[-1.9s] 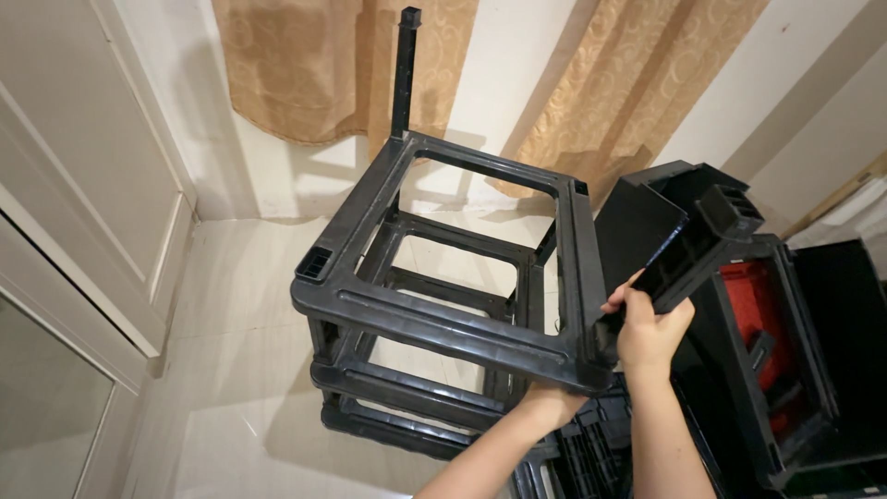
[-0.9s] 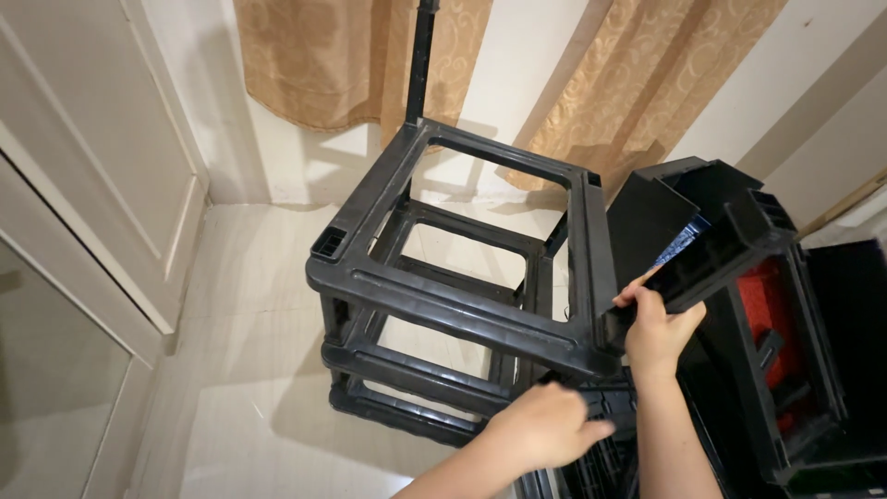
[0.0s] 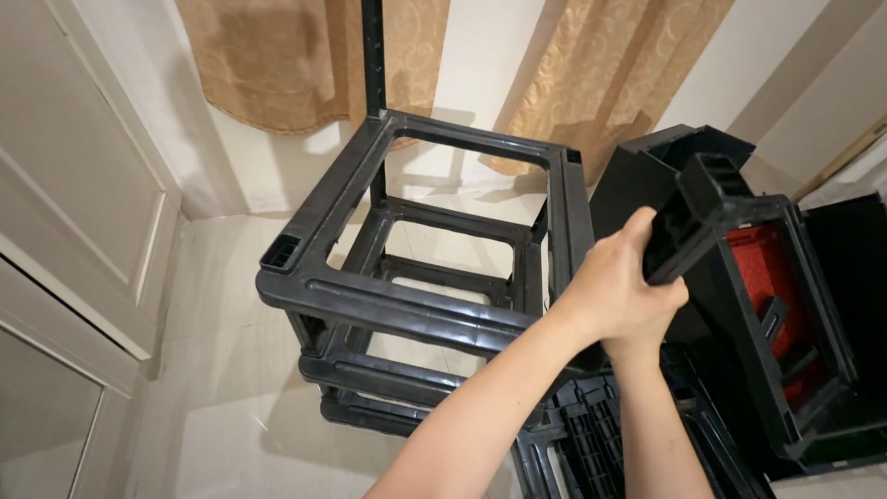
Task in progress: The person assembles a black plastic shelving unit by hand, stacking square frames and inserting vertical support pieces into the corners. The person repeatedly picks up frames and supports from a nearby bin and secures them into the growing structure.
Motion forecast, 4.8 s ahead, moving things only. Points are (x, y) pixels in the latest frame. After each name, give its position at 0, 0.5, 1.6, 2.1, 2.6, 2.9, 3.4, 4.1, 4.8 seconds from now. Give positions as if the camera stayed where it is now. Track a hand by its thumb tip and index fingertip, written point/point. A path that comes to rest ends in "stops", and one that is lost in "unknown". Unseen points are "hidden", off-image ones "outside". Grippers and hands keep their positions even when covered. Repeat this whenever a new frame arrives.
black plastic shelving unit: (432, 274) (433, 279) (439, 278) (438, 284) (435, 285) (441, 293) (456, 293) (428, 283) (463, 259)
black plastic support post: (663, 247) (659, 247) (664, 249) (656, 265) (646, 264) (640, 248) (651, 251) (628, 142) (623, 141)
left hand: (677, 282)/(657, 237) (675, 275)/(660, 225) (680, 282)/(661, 225) (733, 250)/(687, 197) (709, 250)/(669, 185) (629, 255)/(588, 191) (342, 250)/(319, 229) (453, 339)/(459, 327) (562, 343)/(557, 339)
right hand: (605, 265)/(630, 248) (607, 257)/(623, 245) (607, 265)/(626, 252) (630, 248)/(654, 221) (610, 253)/(664, 235) (611, 265)/(628, 238) (558, 366)/(586, 344) (556, 279)/(551, 272) (608, 442)/(606, 429)

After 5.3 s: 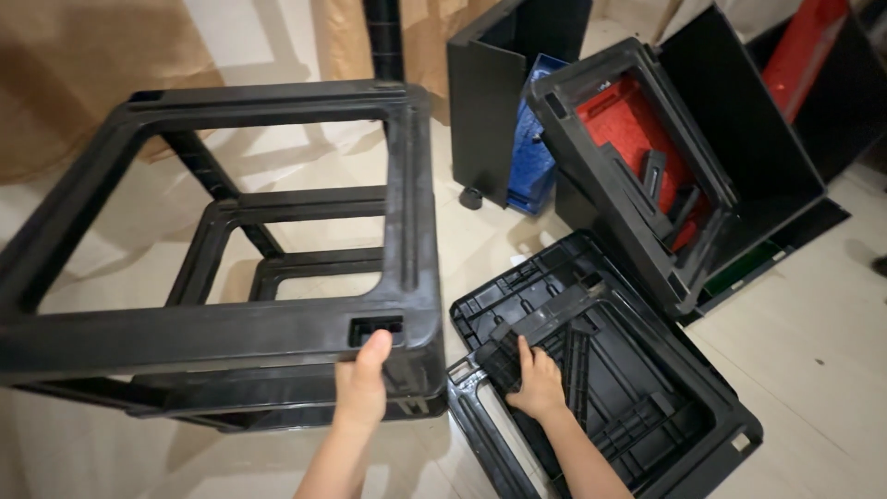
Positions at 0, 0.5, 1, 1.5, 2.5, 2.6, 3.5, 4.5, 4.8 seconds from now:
black plastic shelving unit: (249, 256) (273, 246) (280, 239) (238, 285) (196, 370) (190, 382) (212, 349) (193, 350) (152, 372)
black plastic support post: (384, 30) (396, 35) (389, 21) outside (270, 22) (260, 26) (289, 7) outside (209, 4)
black plastic support post: hidden hidden (597, 328) (552, 306) (524, 312) (538, 292) (420, 251) (403, 227) (379, 241)
ribbed black plastic support piece: (506, 366) (504, 401) stops
black plastic support post: (577, 374) (570, 391) (538, 365) stops
left hand: (381, 335)/(388, 316) (366, 336)/(371, 313) (368, 324)/(369, 303) (413, 324)/(413, 308) (370, 329)/(396, 327) (335, 335)/(344, 325) (373, 357)/(340, 322) (364, 362)/(334, 329) (306, 302)/(304, 157)
right hand: (509, 398)/(527, 335) (561, 333)/(573, 319) (589, 323)/(601, 318) (579, 306)/(601, 281) (546, 326)/(501, 283) (530, 252)/(519, 253) (351, 252)/(406, 224) (340, 249)/(393, 209) (345, 253)/(392, 218)

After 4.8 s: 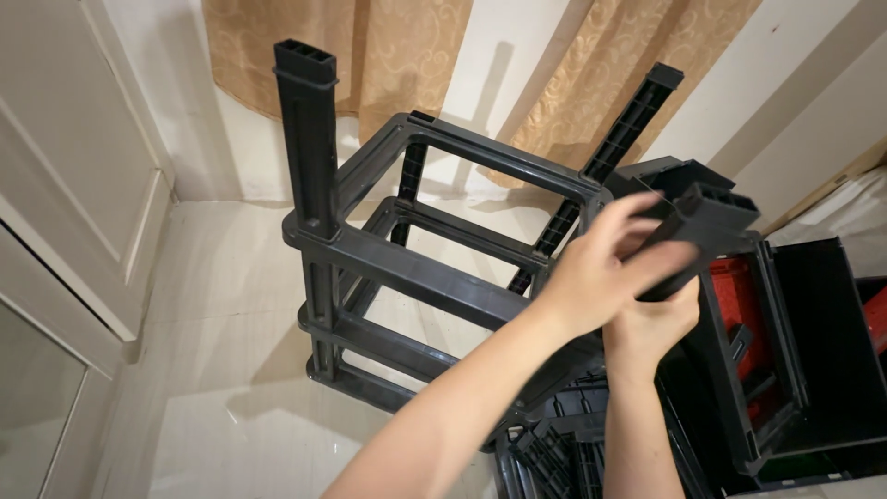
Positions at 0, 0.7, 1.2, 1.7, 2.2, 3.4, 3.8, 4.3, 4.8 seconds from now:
black plastic shelving unit: (441, 274) (447, 262) (449, 263) (452, 281) (424, 282) stops
black plastic support post: (632, 125) (629, 114) (632, 122) (637, 127) (655, 125) (647, 154) (662, 134) (652, 135) (648, 144)
black plastic support post: (668, 256) (693, 256) (667, 258) (666, 264) (563, 252) (641, 255) (588, 259) (583, 266) (566, 300)
left hand: (671, 261)/(653, 204) (787, 256)/(755, 237) (745, 244)/(715, 201) (581, 371)/(563, 329) (480, 359)/(483, 332) (474, 346)/(481, 337) (471, 349)/(482, 343) (461, 344)/(471, 350) (457, 348)/(474, 339)
right hand: (616, 258)/(651, 251) (627, 263)/(661, 254) (617, 257)/(652, 246) (618, 294)/(612, 272) (512, 282)/(510, 280) (582, 266)/(579, 259) (552, 270)/(545, 263) (545, 279)/(539, 269) (539, 336)/(536, 326)

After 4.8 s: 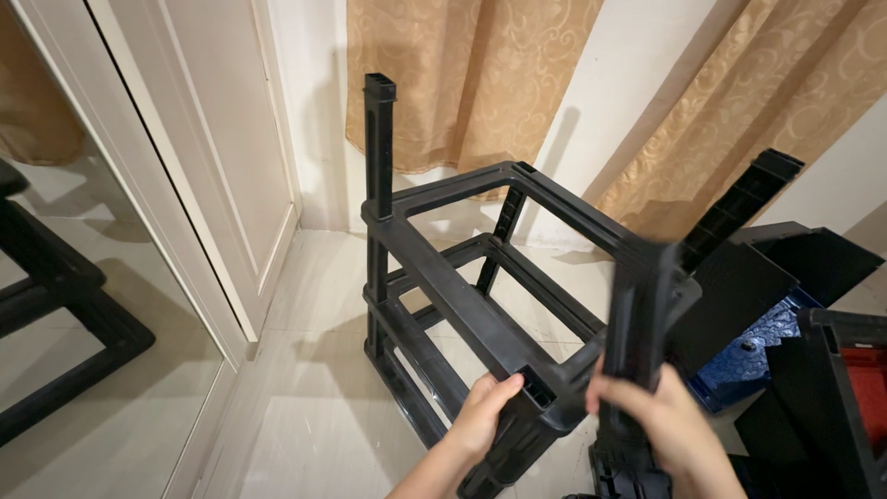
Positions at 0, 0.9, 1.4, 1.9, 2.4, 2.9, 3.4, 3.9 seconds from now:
black plastic support post: (635, 353) (642, 411) (639, 415) (669, 406) (716, 327) (629, 294) (611, 300) (616, 300)
left hand: (517, 380)/(535, 377) (526, 407)/(530, 372) (526, 406)/(533, 374) (528, 407)/(533, 375) stops
right hand: (601, 384)/(600, 375) (610, 409)/(608, 398) (609, 408)/(608, 397) (626, 411)/(624, 413) (651, 325)/(642, 327) (573, 306)/(575, 300) (545, 328)/(551, 324) (552, 330)/(556, 325)

